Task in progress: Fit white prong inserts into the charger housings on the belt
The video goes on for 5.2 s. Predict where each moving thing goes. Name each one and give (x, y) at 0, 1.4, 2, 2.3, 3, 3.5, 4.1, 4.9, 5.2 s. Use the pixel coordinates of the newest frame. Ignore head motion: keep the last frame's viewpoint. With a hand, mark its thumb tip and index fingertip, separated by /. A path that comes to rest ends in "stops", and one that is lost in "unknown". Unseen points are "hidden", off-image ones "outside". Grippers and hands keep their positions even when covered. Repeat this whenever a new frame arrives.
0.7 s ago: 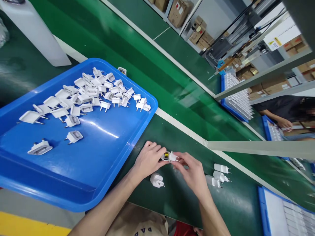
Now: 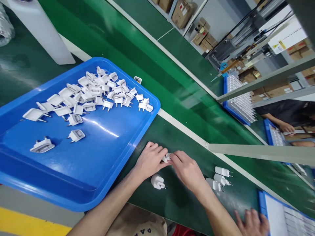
white charger housing: (165, 158) (167, 164) (179, 153) (207, 164) stops
white prong insert: (168, 157) (168, 163) (184, 154) (214, 166) stops
white charger housing: (138, 79) (138, 79) (138, 79) (138, 79) (177, 155) (178, 152) (174, 151) (173, 154) (175, 155)
white prong insert: (76, 135) (76, 135) (76, 135) (74, 138) (159, 162) (189, 158) (183, 155) (183, 156) (186, 155)
left hand: (169, 160)/(164, 157) (169, 158)/(164, 157) (162, 160)/(159, 151) (74, 142)/(72, 138) (161, 166)/(161, 160) (175, 158)/(179, 145) (176, 154)/(174, 150) (174, 157)/(172, 152) (171, 156)/(177, 150)
right hand: (172, 159)/(169, 161) (175, 156)/(170, 160) (186, 158)/(184, 161) (219, 168)/(219, 150) (177, 159)/(171, 150) (189, 161)/(188, 154) (184, 154)/(183, 153) (183, 155)/(183, 154) (186, 154)/(185, 154)

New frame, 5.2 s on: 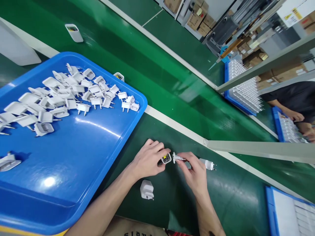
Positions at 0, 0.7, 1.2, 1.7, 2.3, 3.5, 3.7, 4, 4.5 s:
white charger housing: (166, 158) (162, 153) (162, 155) (162, 154) (197, 158) (200, 158) stops
white prong insert: (177, 158) (166, 157) (165, 155) (163, 154) (201, 159) (205, 159) stops
white charger housing: (119, 77) (119, 77) (119, 77) (119, 77) (119, 77) (175, 170) (173, 164) (172, 159) (169, 159)
white prong insert: (8, 163) (8, 163) (8, 163) (8, 163) (8, 163) (193, 174) (187, 166) (186, 163) (175, 161)
left hand: (162, 159)/(169, 152) (160, 156)/(168, 145) (162, 156)/(168, 148) (162, 156)/(167, 150) (158, 152)/(162, 144) (175, 178)/(180, 158) (170, 171)/(171, 157) (167, 162)/(173, 158) (166, 161)/(170, 158)
right hand: (177, 158)/(176, 157) (170, 159)/(162, 156) (166, 156)/(163, 155) (169, 156)/(163, 157) (191, 144)/(196, 135) (190, 179)/(191, 171) (188, 176)/(191, 165) (188, 166)/(188, 160) (174, 161)/(172, 159)

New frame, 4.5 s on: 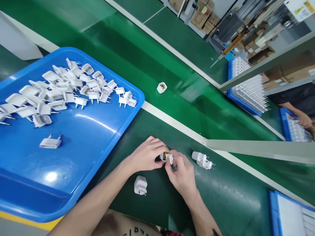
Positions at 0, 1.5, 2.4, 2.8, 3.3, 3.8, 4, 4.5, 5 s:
white charger housing: (164, 156) (183, 152) hidden hidden (190, 155) stops
white prong insert: (170, 158) (188, 159) hidden hidden (194, 157) stops
white charger housing: (161, 87) (161, 87) (161, 87) (161, 87) (163, 160) stops
white prong insert: (51, 142) (51, 142) (139, 165) (183, 163) (171, 161) (169, 159) (172, 162) (163, 160) (168, 161)
left hand: (162, 158)/(166, 155) (137, 161)/(142, 143) (140, 166)/(142, 160) (157, 161)/(167, 148) (165, 164)/(164, 157) (164, 163)/(160, 157) stops
right hand: (170, 158)/(167, 155) (183, 152)/(188, 155) (161, 173)/(160, 152) (178, 164)/(175, 156) (171, 164)/(176, 154) (168, 160)/(170, 158) (171, 161)/(172, 155) (165, 161)/(161, 160) (166, 165)/(165, 157)

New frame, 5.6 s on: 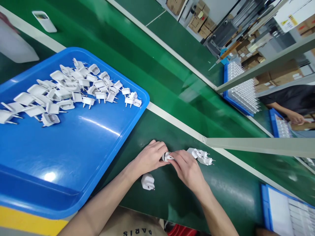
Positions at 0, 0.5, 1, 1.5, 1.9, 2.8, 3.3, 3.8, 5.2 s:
white charger housing: (165, 157) (165, 157) (183, 155) (190, 160) (190, 160) hidden hidden hidden hidden
white prong insert: (169, 157) (166, 157) (188, 156) (194, 161) (194, 161) hidden hidden hidden hidden
white charger housing: (148, 182) (148, 182) (148, 182) (147, 184) (149, 180) (156, 212) (166, 233) outside (152, 181)
white prong insert: (150, 186) (150, 186) (150, 186) (150, 186) (166, 184) (178, 196) (178, 196) (178, 196) (173, 192)
left hand: (169, 159)/(164, 157) (169, 158)/(164, 157) (160, 168)/(163, 152) (149, 187)/(151, 180) (151, 188)/(151, 182) (156, 217)/(154, 201) (166, 228)/(160, 212) unknown
right hand: (171, 158)/(167, 157) (171, 157)/(165, 159) (187, 152)/(188, 152) (149, 193)/(148, 187) (165, 182)/(163, 180) (170, 187)/(169, 176) (162, 235)/(171, 222) outside/(175, 232) (176, 191)/(172, 188)

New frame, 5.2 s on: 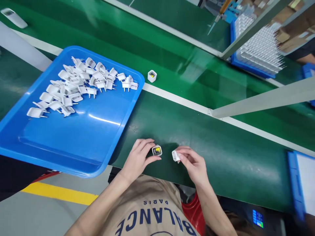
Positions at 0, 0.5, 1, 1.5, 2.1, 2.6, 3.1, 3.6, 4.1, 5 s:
white charger housing: (157, 151) (164, 152) (166, 151) (165, 151) (164, 151) (185, 140) (231, 143) stops
white prong insert: (176, 155) (165, 152) (164, 150) (165, 151) (165, 151) (189, 141) (237, 145) stops
white charger housing: (152, 76) (152, 76) (152, 76) (152, 76) (152, 76) (152, 76) (207, 99) (174, 127) (180, 131) (175, 138)
white prong insert: hidden hidden hidden hidden hidden hidden hidden (80, 115) (178, 153) (179, 140)
left hand: (160, 156)/(157, 147) (157, 151)/(161, 148) (159, 150)/(163, 145) (160, 150)/(163, 145) (160, 150)/(163, 146) (152, 159)/(153, 144) (47, 131)/(52, 125) (71, 116)/(70, 112) (183, 154)/(182, 141) (180, 136)/(174, 135)
right hand: (178, 155)/(175, 153) (165, 155)/(160, 154) (165, 153)/(160, 150) (162, 151)/(158, 148) (162, 149)/(158, 149) (192, 145)/(189, 145) (199, 107)/(204, 98) (175, 126)/(174, 122) (186, 153)/(182, 149) (181, 134)/(178, 137)

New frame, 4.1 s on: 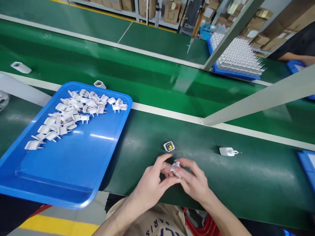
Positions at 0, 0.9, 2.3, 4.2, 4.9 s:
white charger housing: (169, 146) (167, 152) (188, 143) (204, 144) (204, 144)
white prong insert: (175, 168) (172, 152) (193, 141) (209, 144) (209, 144)
white charger housing: (100, 85) (100, 85) (100, 85) (100, 85) (166, 151)
left hand: (173, 171)/(172, 156) (172, 150)/(166, 150) (150, 175)/(146, 154) unknown
right hand: (176, 170)/(172, 166) (171, 149)/(169, 152) (191, 143)/(190, 149) unknown

